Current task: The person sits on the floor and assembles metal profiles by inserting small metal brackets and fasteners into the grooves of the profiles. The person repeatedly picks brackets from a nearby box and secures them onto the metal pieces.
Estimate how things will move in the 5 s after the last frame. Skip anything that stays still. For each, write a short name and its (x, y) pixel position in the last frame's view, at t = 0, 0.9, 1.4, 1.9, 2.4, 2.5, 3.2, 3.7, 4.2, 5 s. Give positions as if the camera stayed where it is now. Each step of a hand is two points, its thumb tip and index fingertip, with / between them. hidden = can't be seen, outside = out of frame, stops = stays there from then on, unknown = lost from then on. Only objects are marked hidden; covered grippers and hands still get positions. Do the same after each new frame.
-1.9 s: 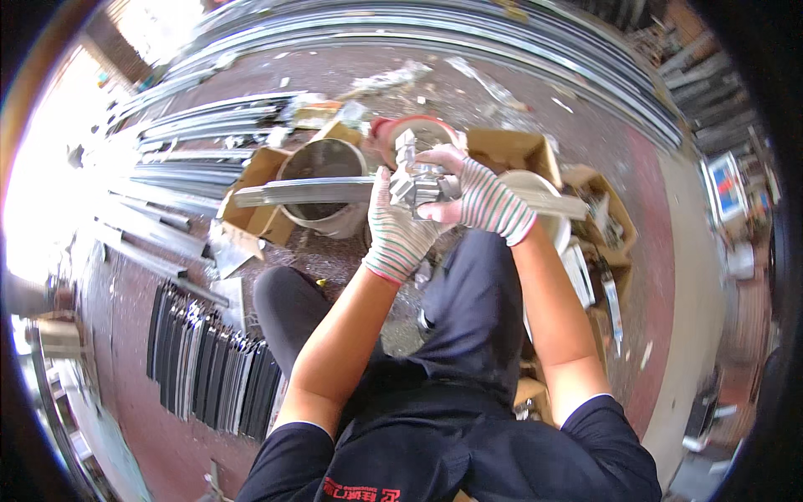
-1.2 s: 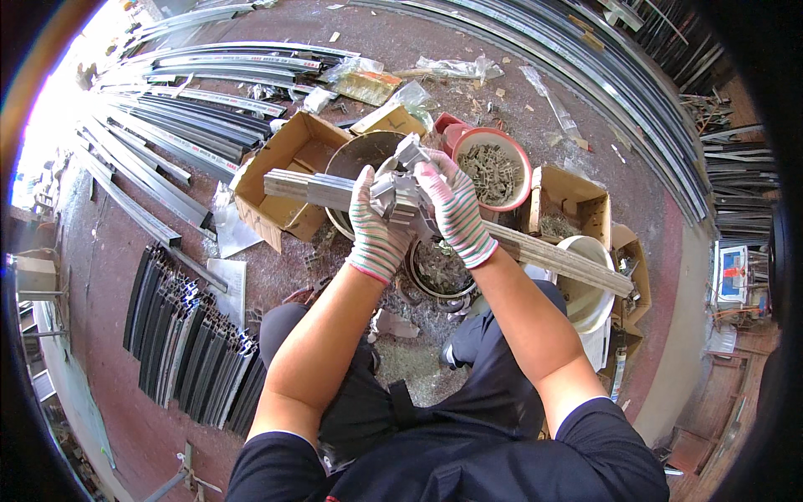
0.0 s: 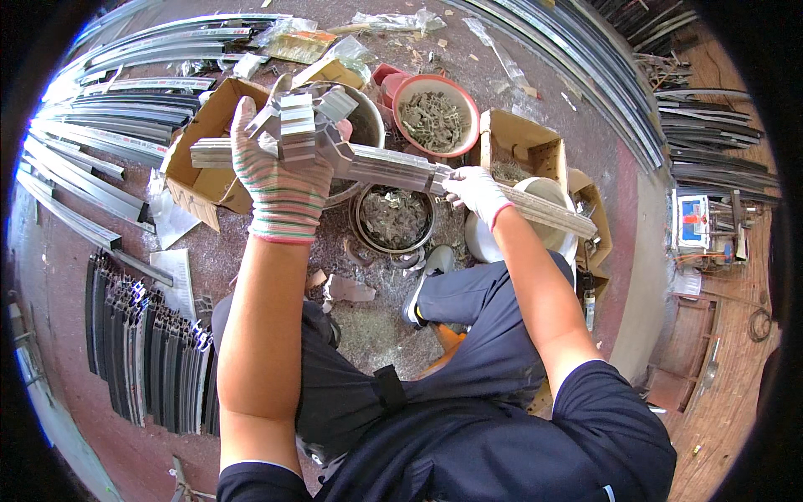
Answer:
bunch of silver aluminium brackets: (301, 124) (351, 138) (396, 182) (392, 153) (396, 159) (396, 158) (353, 131) (362, 134) (388, 150) (368, 134)
small silver aluminium bracket: hidden hidden hidden hidden hidden hidden (461, 164) (442, 180) hidden hidden
left hand: (239, 104)/(287, 83) (305, 104)/(347, 94) (359, 128)/(404, 140) (347, 113)/(393, 122) (354, 115)/(396, 127) (354, 115)/(395, 126) (301, 96)/(341, 99) (315, 95)/(351, 103) (355, 105)/(386, 111) (336, 99)/(348, 96)
right hand: (442, 181)/(444, 184) (443, 143)/(445, 127) (404, 154)/(390, 144) (392, 191)/(409, 133) (397, 198)/(406, 128) (398, 196)/(409, 126) (458, 183)/(460, 143) (438, 200)/(441, 155) (428, 151)/(416, 127) (430, 151)/(447, 111)

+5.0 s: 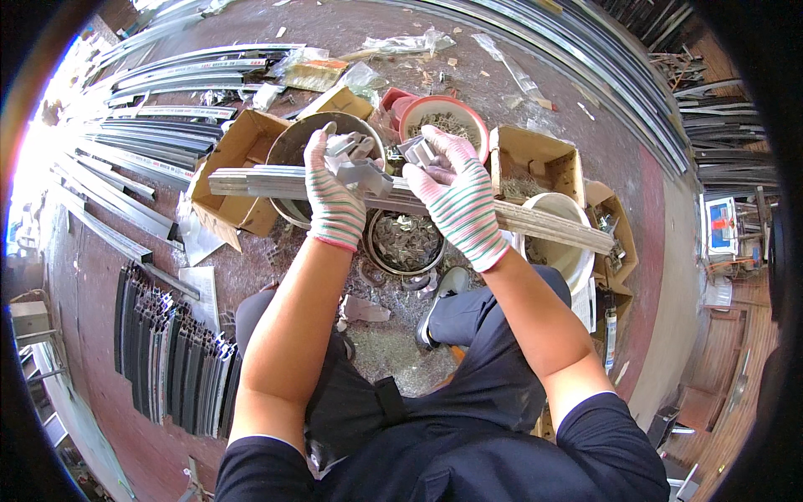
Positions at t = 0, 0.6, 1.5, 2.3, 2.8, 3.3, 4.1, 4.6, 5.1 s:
bunch of silver aluminium brackets: (355, 163) (385, 173) (411, 164) (394, 153) (389, 153) (406, 161) (433, 189) (437, 191) (443, 204)
small silver aluminium bracket: (419, 153) (414, 180) (430, 189) (457, 204) (458, 204) (472, 201) hidden hidden hidden
left hand: (319, 133)/(336, 128) (369, 141)/(362, 130) (397, 134)/(388, 120) (381, 132)/(372, 121) (374, 129)/(371, 122) (390, 137)/(393, 127) (447, 198)/(438, 146) (451, 212)/(453, 142) (449, 195)/(451, 134)
right hand: (407, 175)/(423, 134) (399, 193)/(404, 160) (425, 198)/(418, 178) (469, 212)/(460, 204) (483, 227)/(465, 197) (483, 211)/(473, 184) (450, 194)/(449, 162) (456, 197)/(443, 183) (455, 205)/(447, 191)

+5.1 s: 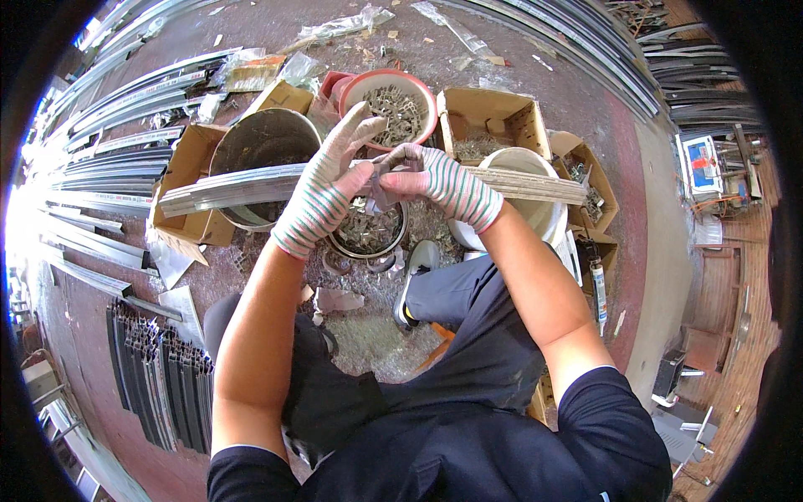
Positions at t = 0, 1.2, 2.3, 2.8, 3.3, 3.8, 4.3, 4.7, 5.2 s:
small silver aluminium bracket: (384, 183) (445, 170) (434, 175) (428, 174) hidden hidden hidden hidden hidden
left hand: (374, 171)/(366, 106) (362, 151)/(349, 103) (323, 135)/(313, 107) (305, 130)/(298, 109) (306, 128)/(310, 126) (257, 133)/(266, 129) (200, 189)/(200, 171) (151, 282)/(139, 262) (123, 315)/(114, 300)
right hand: (383, 180)/(380, 166) (442, 175)/(442, 159) (434, 190)/(435, 167) (431, 186)/(431, 166) (455, 156)/(461, 143) (604, 312)/(606, 299) (537, 387)/(537, 385) (530, 354)/(542, 354) (521, 338)/(540, 342)

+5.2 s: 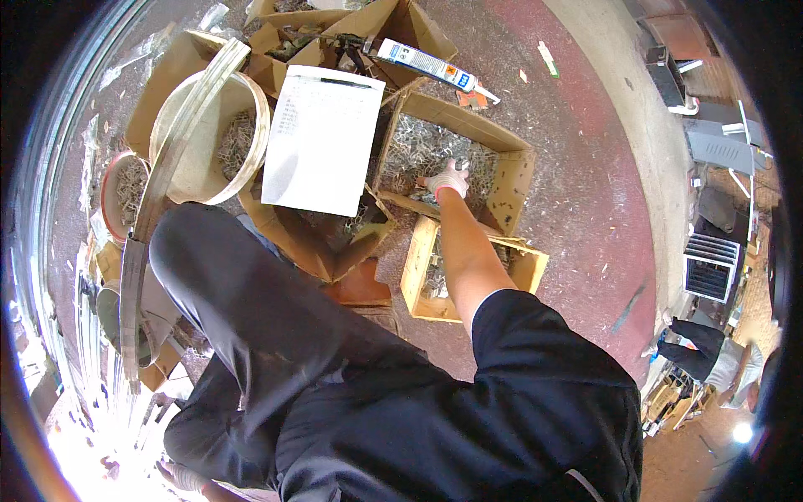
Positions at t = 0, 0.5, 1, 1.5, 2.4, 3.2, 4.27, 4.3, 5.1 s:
bunch of shiny metal clips: (449, 169) (450, 168) (466, 168) (472, 148) (86, 306) (99, 368) (96, 357) stops
left hand: (161, 462)/(156, 459) (150, 443)/(146, 441) (150, 440)/(145, 438) (132, 380)/(122, 371) (73, 312)/(80, 279) (95, 367)/(89, 347) (91, 365)/(87, 349) (90, 365)/(86, 349) (89, 362)/(86, 342)
right hand: (421, 182)/(455, 161) (427, 180)/(455, 159) (454, 169)/(468, 163) (476, 148)/(483, 141) (94, 315)/(79, 301) (97, 380)/(84, 358) (88, 353)/(68, 343) (87, 353)/(68, 342) (76, 334)/(70, 330)

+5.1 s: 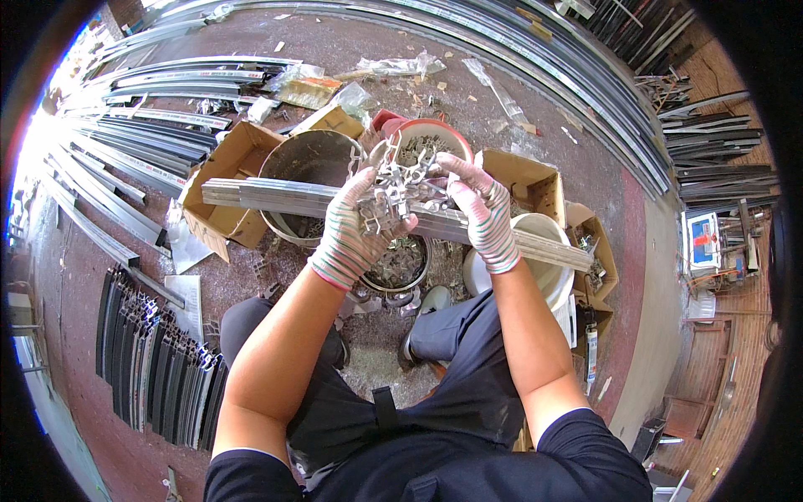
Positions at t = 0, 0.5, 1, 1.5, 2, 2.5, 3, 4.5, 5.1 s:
bunch of shiny metal clips: (394, 191) (386, 193) (386, 197) (401, 209) (403, 209) (395, 179) (399, 181) (447, 233) (444, 221)
small shiny metal clip: hidden (450, 189) (461, 186) (474, 202) (482, 213) (488, 220) (485, 225) hidden hidden
small shiny metal clip: hidden hidden hidden hidden hidden hidden hidden (486, 177) (460, 192)
left hand: (367, 168)/(393, 167) (360, 169)/(383, 166) (361, 173)/(383, 166) (381, 187)/(391, 172) (391, 184)/(400, 176) (378, 152)/(389, 149) (385, 153)/(397, 155) (465, 217)/(468, 203) (449, 204)/(451, 182)
right hand: (459, 182)/(441, 157) (461, 182)/(443, 154) (462, 168)/(467, 152) (428, 198)/(433, 162) (451, 192)/(442, 176) (489, 216)/(495, 216) (481, 214)/(474, 216) (500, 185)/(502, 178) (465, 201)/(471, 195)

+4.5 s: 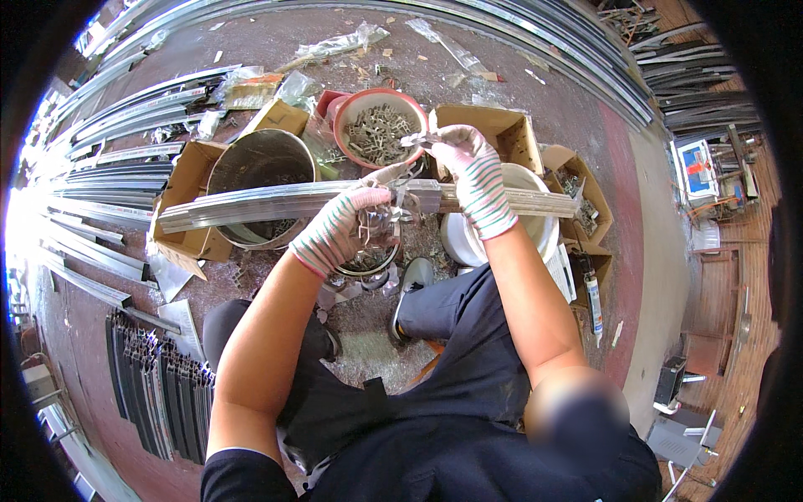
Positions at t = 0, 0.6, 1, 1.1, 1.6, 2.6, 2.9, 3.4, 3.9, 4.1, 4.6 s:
bunch of shiny metal clips: (383, 211) (381, 197) (382, 204) (384, 205) (383, 198) (367, 187) (368, 187) (368, 188) (367, 187) (368, 188) (363, 193)
small shiny metal clip: (419, 138) (389, 162) (399, 157) (404, 160) (454, 142) (453, 185) (462, 178) (449, 189) hidden hidden hidden
left hand: (392, 190)/(406, 170) (378, 178)/(384, 152) (393, 195)/(394, 158) (393, 201)/(396, 164) (381, 193)/(389, 164) (361, 181)/(372, 151) (361, 182)/(373, 151) (361, 181)/(373, 151) (361, 179)/(373, 151) (361, 180)/(373, 151) (350, 168)/(367, 158)
right hand: (438, 143)/(438, 135) (398, 170)/(402, 163) (393, 174)/(404, 163) (395, 171)/(405, 162) (450, 142)/(456, 140) (451, 187)/(457, 185) (459, 183)/(461, 174) (450, 196)/(448, 186) (453, 201)/(449, 195) (452, 201)/(447, 198) (406, 177)/(408, 155)

